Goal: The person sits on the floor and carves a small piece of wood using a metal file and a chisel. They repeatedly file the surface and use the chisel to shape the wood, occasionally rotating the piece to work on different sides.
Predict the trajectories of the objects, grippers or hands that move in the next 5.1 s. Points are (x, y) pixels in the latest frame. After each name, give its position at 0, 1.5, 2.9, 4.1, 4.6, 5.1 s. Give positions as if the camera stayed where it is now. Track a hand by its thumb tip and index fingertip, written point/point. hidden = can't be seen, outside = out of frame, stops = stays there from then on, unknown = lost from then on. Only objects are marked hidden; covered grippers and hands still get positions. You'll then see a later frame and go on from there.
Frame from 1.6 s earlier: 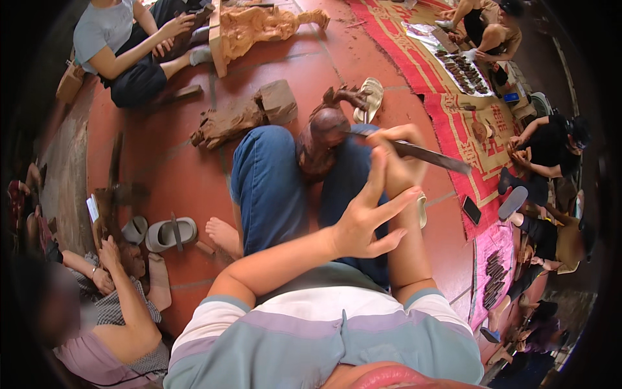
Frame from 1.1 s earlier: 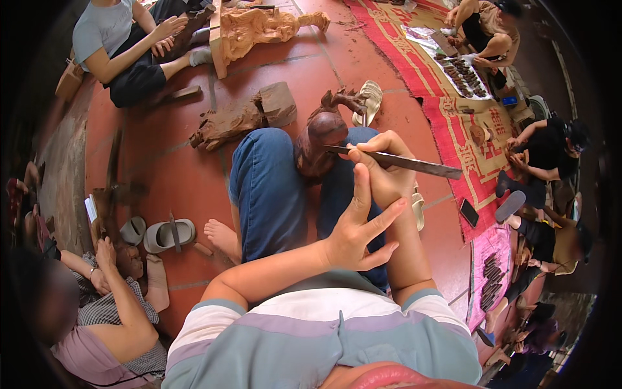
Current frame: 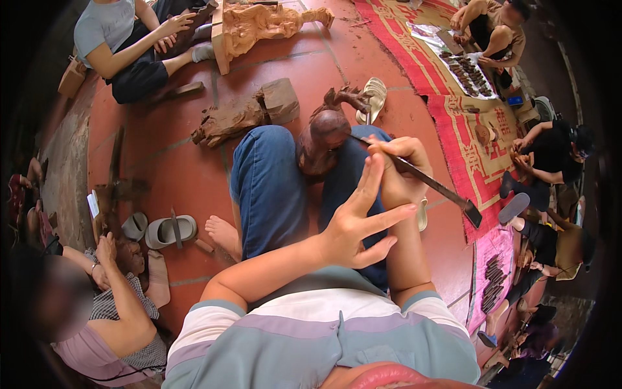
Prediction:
flat metal carving blade: (413, 171) (438, 178) (396, 189) (363, 163) (367, 163) (387, 151)
dark reddish wooden figurine: (325, 135) (325, 132) (307, 139) stops
left hand: (385, 236)/(410, 210) (324, 151)/(315, 105) (279, 122)/(296, 101) (369, 223)/(377, 194) (364, 226)/(374, 198) (372, 224)/(389, 196)
right hand: (377, 146)/(381, 147) (421, 156)/(424, 150) (370, 180)/(376, 172) (337, 153)/(337, 152) (337, 159)/(340, 156) (351, 147)/(355, 143)

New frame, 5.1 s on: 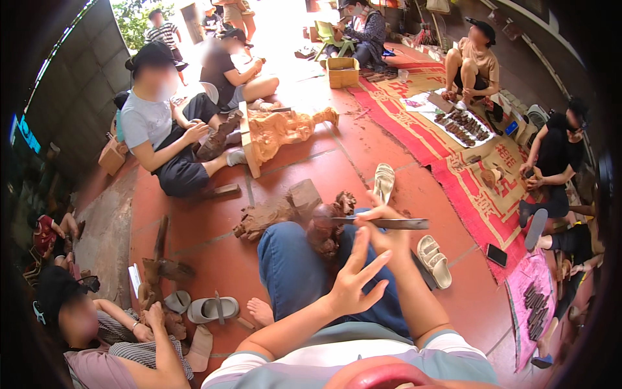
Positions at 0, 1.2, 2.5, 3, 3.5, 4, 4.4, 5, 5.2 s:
flat metal carving blade: (383, 223) (364, 227) (388, 212) (368, 224) (396, 214) (429, 234) (419, 243) (369, 247) (366, 250)
left hand: (383, 280)/(389, 254) (377, 283)/(379, 256) (387, 282)/(396, 255) (387, 288)/(393, 262) (383, 282)/(394, 259) (320, 252)/(305, 220) (281, 238)/(280, 220) (305, 253)/(335, 245) (307, 249)/(335, 239)
right hand: (357, 226)/(358, 222) (336, 226)/(337, 222) (354, 213)/(357, 210) (347, 221)/(347, 219) (373, 210)/(381, 207) (412, 229)/(419, 225) (408, 241)/(415, 235) (348, 244)/(350, 243) (349, 247)/(351, 246)

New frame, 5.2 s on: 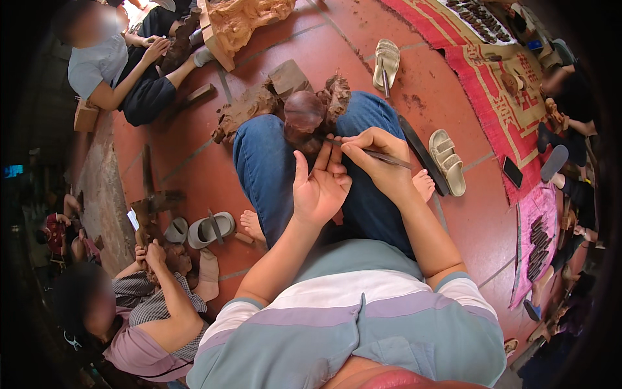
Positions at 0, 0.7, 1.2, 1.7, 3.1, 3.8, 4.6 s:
flat metal carving blade: (370, 153) (365, 176) (374, 174) (357, 169) (351, 155) (341, 165) (359, 185)
right hand: (348, 147)/(350, 146) (342, 170)/(344, 158) (346, 170)/(346, 160) (339, 168)/(338, 155) (335, 162)/(332, 150) (332, 166)/(328, 152) (342, 181)/(337, 167)

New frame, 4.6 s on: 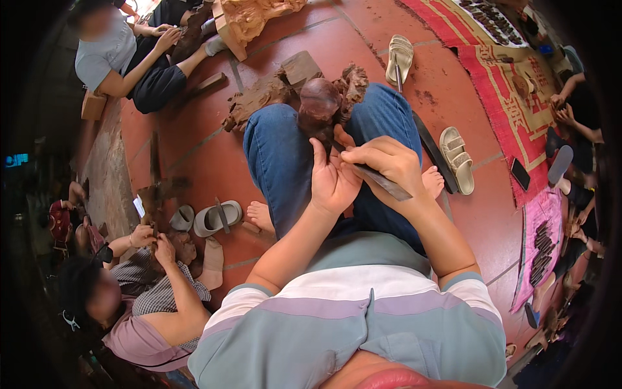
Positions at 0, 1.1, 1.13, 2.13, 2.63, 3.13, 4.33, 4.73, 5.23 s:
flat metal carving blade: (372, 175) (364, 159) (364, 159) (359, 165) (365, 163) (367, 171) (359, 177) (355, 179) (356, 171)
left hand: (310, 140)/(336, 124) (309, 134)/(338, 133) (309, 135)/(338, 134) (309, 136)/(339, 132) (311, 136)/(340, 141) (309, 136)/(341, 135) (304, 140)/(332, 136) (307, 140)/(331, 140) (304, 136)/(329, 135)
right hand: (355, 171)/(351, 156) (349, 157)/(347, 143) (349, 158)/(347, 145) (349, 157)/(348, 147) (349, 159)/(350, 150) (349, 162)/(350, 155) (344, 169)/(345, 158) (343, 172)/(343, 162) (343, 163)/(340, 151)

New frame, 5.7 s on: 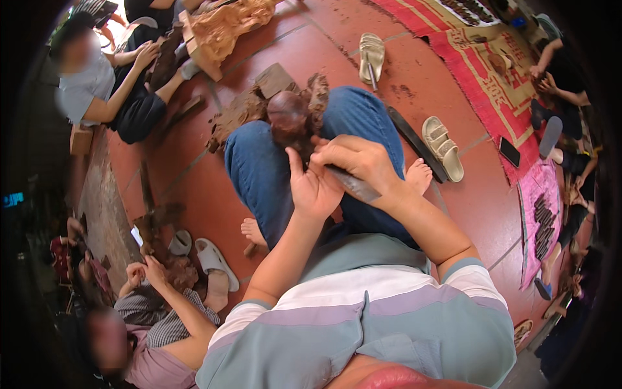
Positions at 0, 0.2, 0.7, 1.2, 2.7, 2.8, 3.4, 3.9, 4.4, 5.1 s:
flat metal carving blade: (347, 180) (346, 186) (346, 186) (356, 160) (354, 170) (353, 161) (348, 169) (350, 155) (350, 164) (348, 165)
right hand: (329, 178)/(321, 162) (331, 184)/(321, 165) (332, 180)/(322, 163) (334, 159)/(332, 152) (332, 163)/(332, 155) (332, 158)/(333, 151) (328, 164)/(331, 158) (329, 156)/(334, 153) (330, 160)/(332, 157) (329, 161)/(330, 158)

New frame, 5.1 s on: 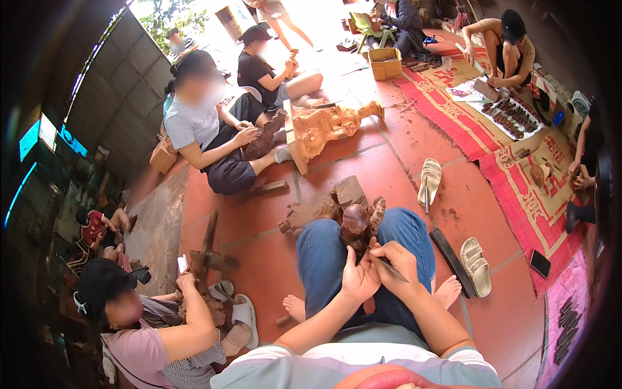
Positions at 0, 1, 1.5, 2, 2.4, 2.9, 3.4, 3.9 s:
flat metal carving blade: (388, 265) (390, 270) (393, 261) (400, 259) (411, 245) (398, 241) (398, 247) (397, 253)
right hand: (375, 261)/(376, 258) (378, 262)/(378, 254) (378, 259)/(378, 252) (381, 256)/(381, 251) (391, 246)/(391, 241) (379, 243)/(378, 239) (384, 246)/(380, 239) (386, 253)/(381, 245)

